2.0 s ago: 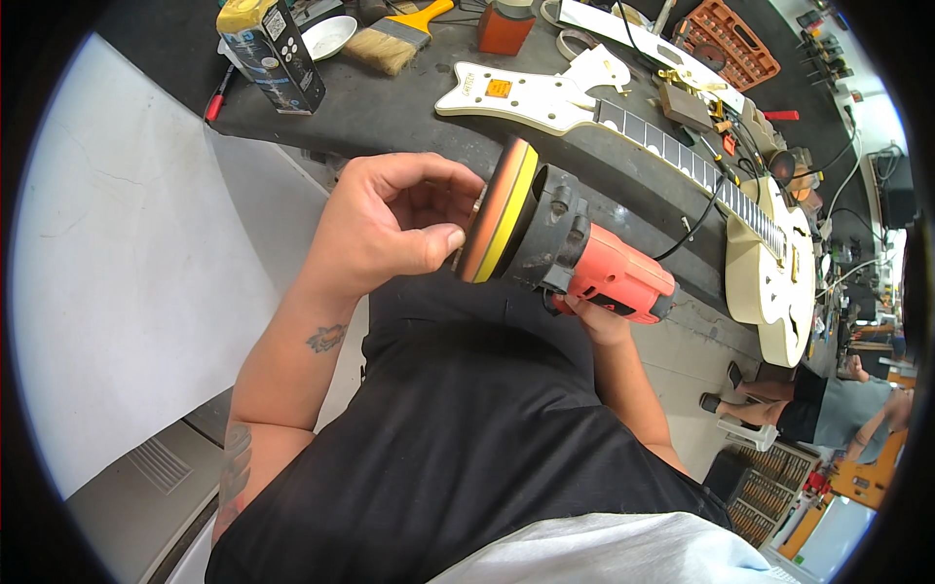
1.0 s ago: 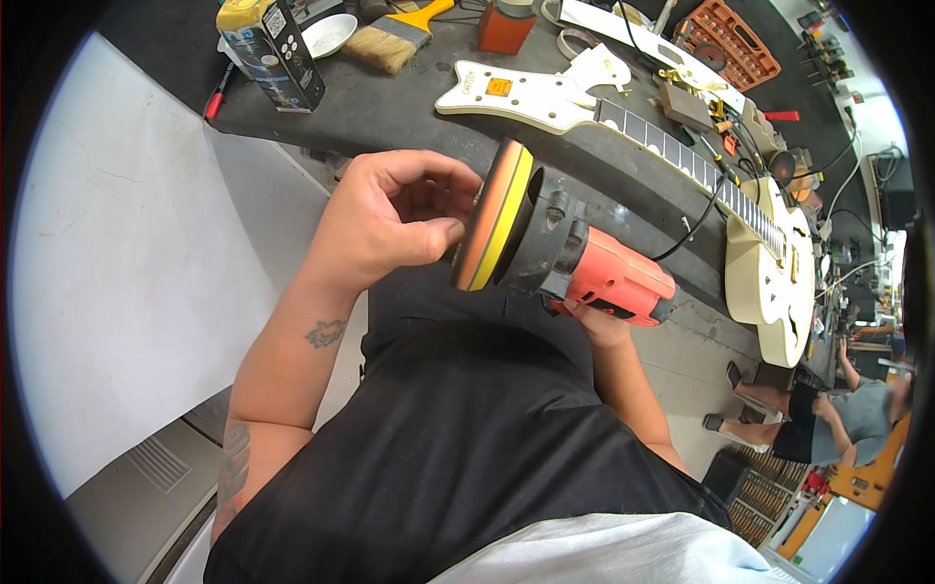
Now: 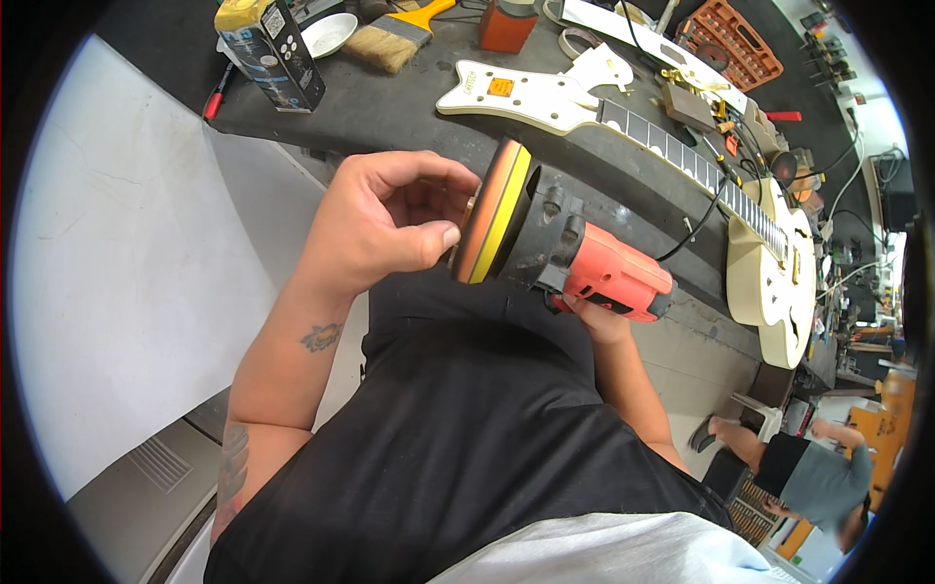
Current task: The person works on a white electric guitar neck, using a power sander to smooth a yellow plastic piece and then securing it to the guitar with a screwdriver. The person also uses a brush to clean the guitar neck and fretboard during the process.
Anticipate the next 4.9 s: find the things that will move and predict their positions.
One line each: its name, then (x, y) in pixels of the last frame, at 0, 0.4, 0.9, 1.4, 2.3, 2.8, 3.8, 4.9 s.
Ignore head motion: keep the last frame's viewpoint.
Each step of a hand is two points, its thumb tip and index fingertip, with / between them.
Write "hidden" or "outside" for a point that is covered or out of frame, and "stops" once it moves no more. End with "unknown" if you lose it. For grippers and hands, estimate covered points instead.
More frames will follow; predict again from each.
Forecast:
red power polisher with foam pad: (565, 244) (566, 242) (573, 232) (595, 234) (605, 234) (598, 233) hidden (719, 92)
yellow plastic cover plate: (462, 234) (459, 233) (438, 223) (359, 190) (381, 181) (379, 178) (437, 224) (440, 62)
left hand: (447, 233)/(471, 182) (440, 237)/(466, 187) (406, 229)/(440, 176) (324, 190)/(373, 143) (333, 166)/(386, 126) (333, 163)/(374, 129) (382, 219)/(401, 179) (411, 85)/(401, 71)
right hand: (562, 299)/(574, 245) (561, 296)/(574, 243) (566, 284)/(573, 249) (587, 290)/(585, 259) stops

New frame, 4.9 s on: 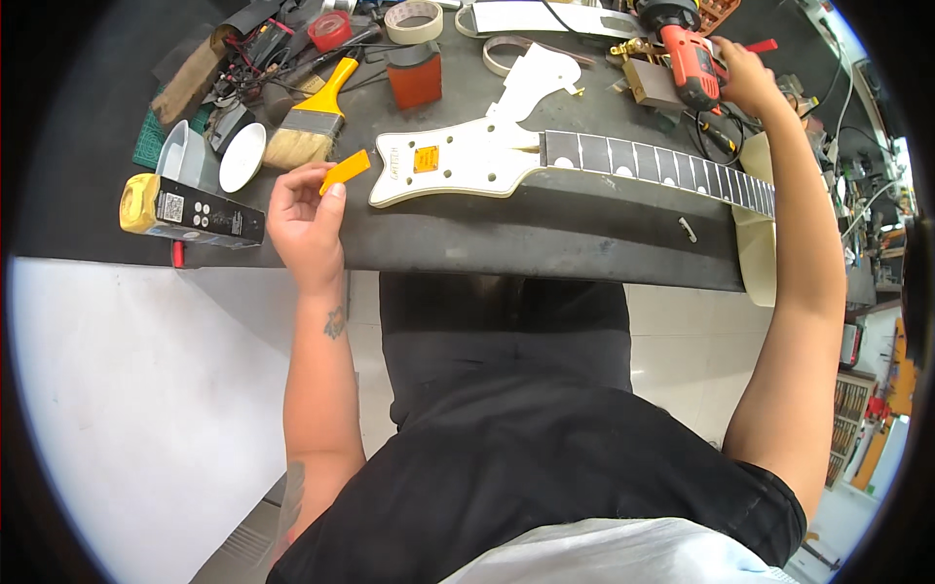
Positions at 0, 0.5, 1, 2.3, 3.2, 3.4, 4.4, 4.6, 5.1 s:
red power polisher with foam pad: (687, 50) (711, 72) stops
yellow plastic cover plate: (346, 171) (347, 162) (345, 195) stops
yellow-handled paintbrush: (314, 120) (314, 120) (323, 110) (486, 117) (337, 111) (314, 124) (474, 71) (422, 122) (524, 126)
black audio cable: hidden (280, 83) hidden (292, 147) (293, 111) (325, 103) hidden hidden hidden
left hand: (340, 186)/(325, 174) (340, 186)/(328, 176) (336, 141)/(318, 131) (466, 58)/(466, 58) (342, 88)/(342, 79) (338, 60)/(321, 63) (481, 28)/(479, 16) (436, 78)/(433, 63) (522, 72)/(505, 56)
right hand: (724, 86)/(715, 42) (518, 318)/(525, 306) (511, 369)/(503, 360) (630, 203)/(632, 197) (628, 197)/(629, 193) stops

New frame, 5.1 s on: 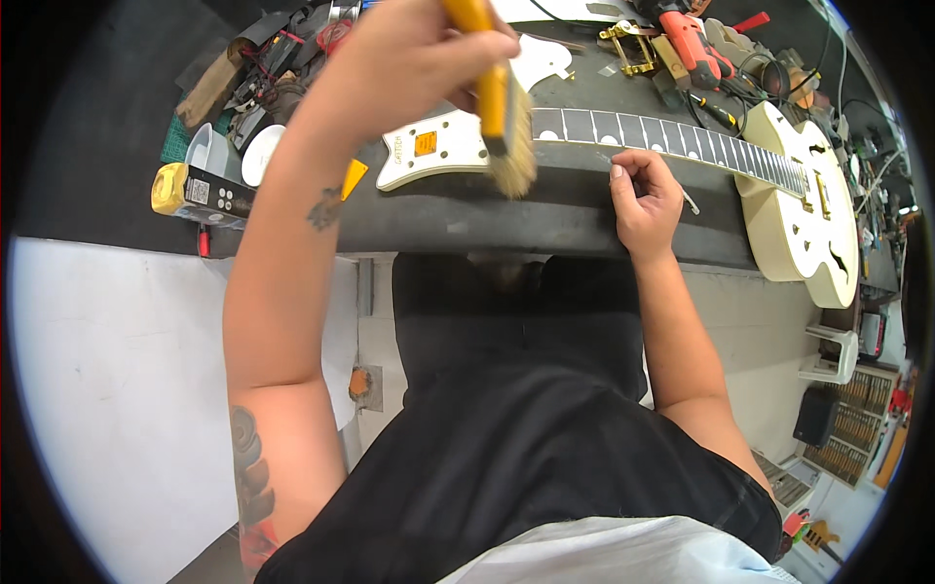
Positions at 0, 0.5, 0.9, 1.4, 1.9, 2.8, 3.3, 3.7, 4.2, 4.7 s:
yellow plastic cover plate: (354, 177) (354, 177) (354, 177) (354, 177) (351, 174) (505, 128) (506, 127) (505, 129) stops
yellow-handled paintbrush: (497, 102) (369, 122) (361, 109) (312, 63) (354, 45) stops
left hand: (487, 55)/(474, 45) (408, 74)/(397, 74) (381, 80)/(372, 77) (334, 10)/outside (351, 181)/(335, 171) (484, 145)/(490, 129) (484, 145)/(491, 129) (486, 142)/(494, 128) (429, 110)/(430, 87) (349, 158)/(352, 145)
right hand: (616, 166)/(616, 163) (616, 168)/(617, 164) (616, 168)/(616, 163) (621, 166)/(620, 161) (616, 168)/(616, 164) (615, 170)/(615, 165) (617, 172)/(618, 166) (616, 172)/(618, 166) (589, 146)/(589, 128) (577, 208)/(571, 191)

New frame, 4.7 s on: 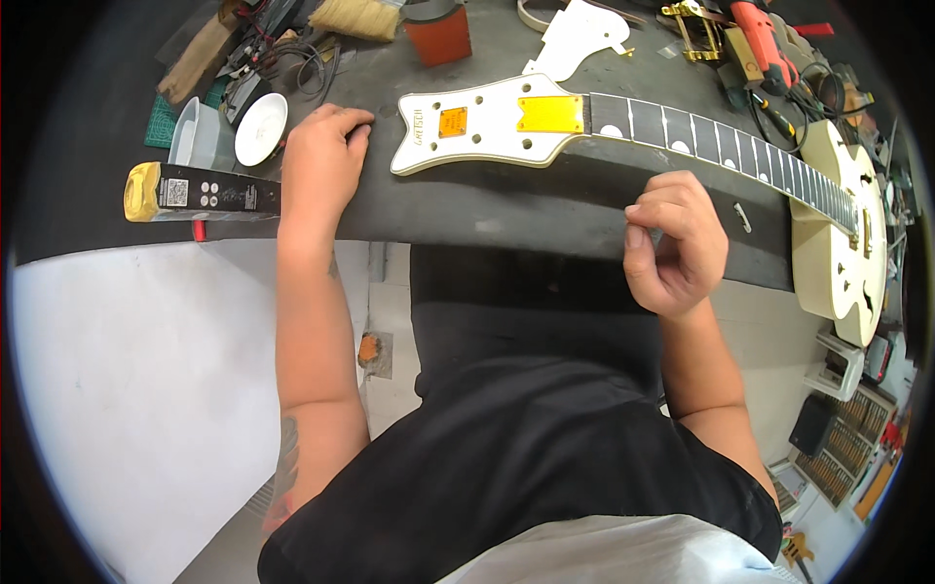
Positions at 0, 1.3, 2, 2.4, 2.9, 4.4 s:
black and yellow screwdriver: (773, 115) (773, 115) (773, 115) (773, 115) (773, 115) (393, 149)
left hand: (361, 129)/(364, 113) (560, 259)/(563, 237) (608, 254)/(616, 261) (620, 230)/(628, 220) (619, 203)/(630, 183) (497, 215)/(506, 208)
right hand: (635, 223)/(636, 209) (640, 251)/(658, 248) (622, 283)/(673, 267) (789, 124)/(790, 109) (837, 106)/(835, 93) (659, 229)/(662, 213)

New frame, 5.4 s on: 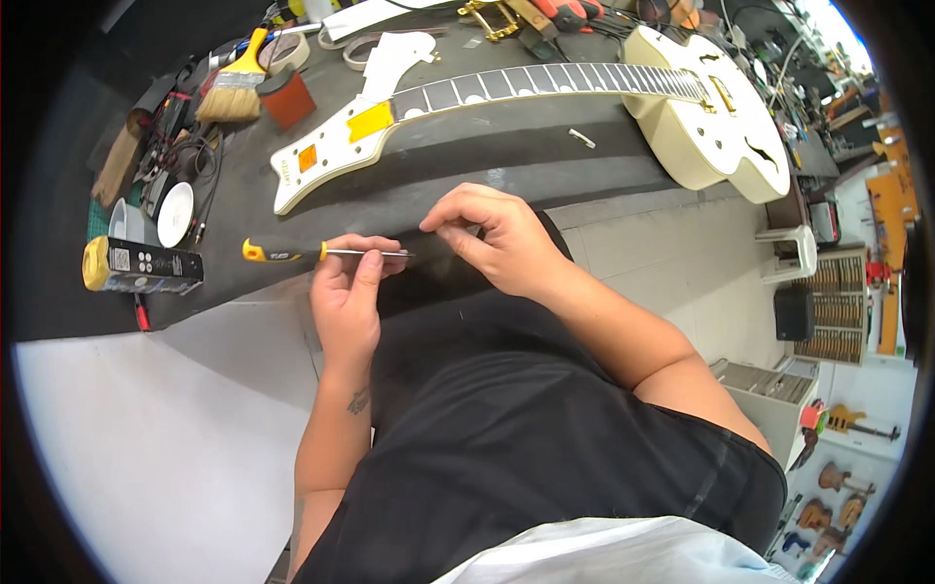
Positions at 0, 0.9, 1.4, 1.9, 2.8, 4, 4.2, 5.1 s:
black and yellow screwdriver: (304, 251) (277, 255) (278, 261) (258, 245) (271, 119) (330, 104) (333, 105) (346, 93)
tiny screw: (413, 254) (429, 216) (430, 212) (398, 194) (347, 136) hidden hidden hidden
left hand: (370, 252)/(371, 242) (375, 234)/(363, 216) (360, 236)/(356, 218) (334, 209)/(328, 196) (320, 126)/(323, 118) (344, 131)/(339, 97) stops
right hand: (447, 226)/(433, 226) (451, 212)/(435, 203) (438, 221)/(436, 205) (408, 203)/(409, 179) (399, 136)/(388, 124) (393, 135)/(383, 123) (392, 112)/(379, 98) outside

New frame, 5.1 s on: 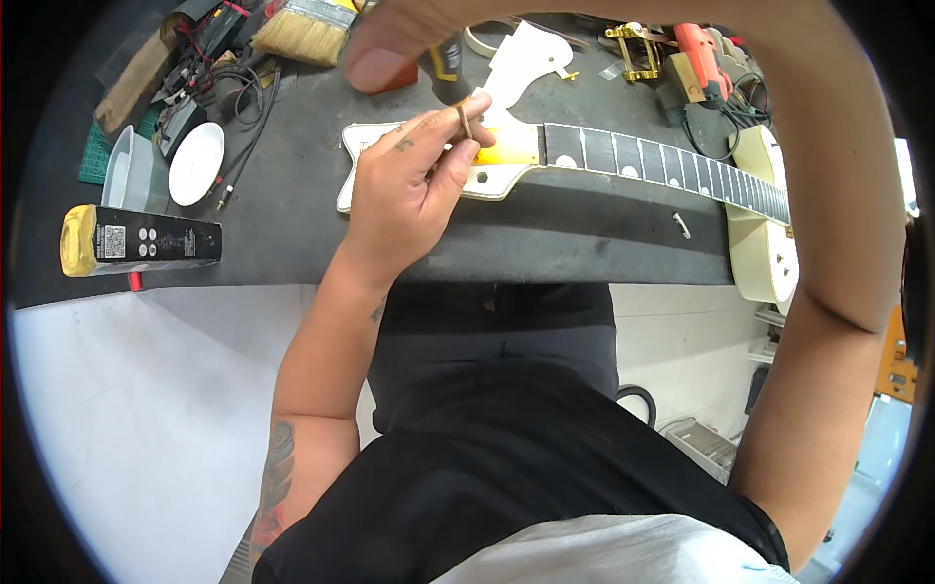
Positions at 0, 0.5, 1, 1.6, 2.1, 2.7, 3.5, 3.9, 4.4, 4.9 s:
black and yellow screwdriver: (447, 70) (448, 64) (443, 56) (418, 61) (404, 57) (442, 81) (435, 103) (445, 82) (444, 94) (453, 96)
left hand: (469, 142)/(488, 100) (469, 143)/(482, 109) (465, 145)/(474, 116) (479, 159)/(478, 127) (478, 162)/(481, 122) (459, 155)/(476, 119) stops
right hand: (783, 56)/(757, 25) (466, 44)/outside (389, 50)/outside (431, 2)/outside outside outside (429, 18)/(476, 4) (422, 46)/(462, 28) (424, 68)/(454, 47) (432, 55)/(457, 37)

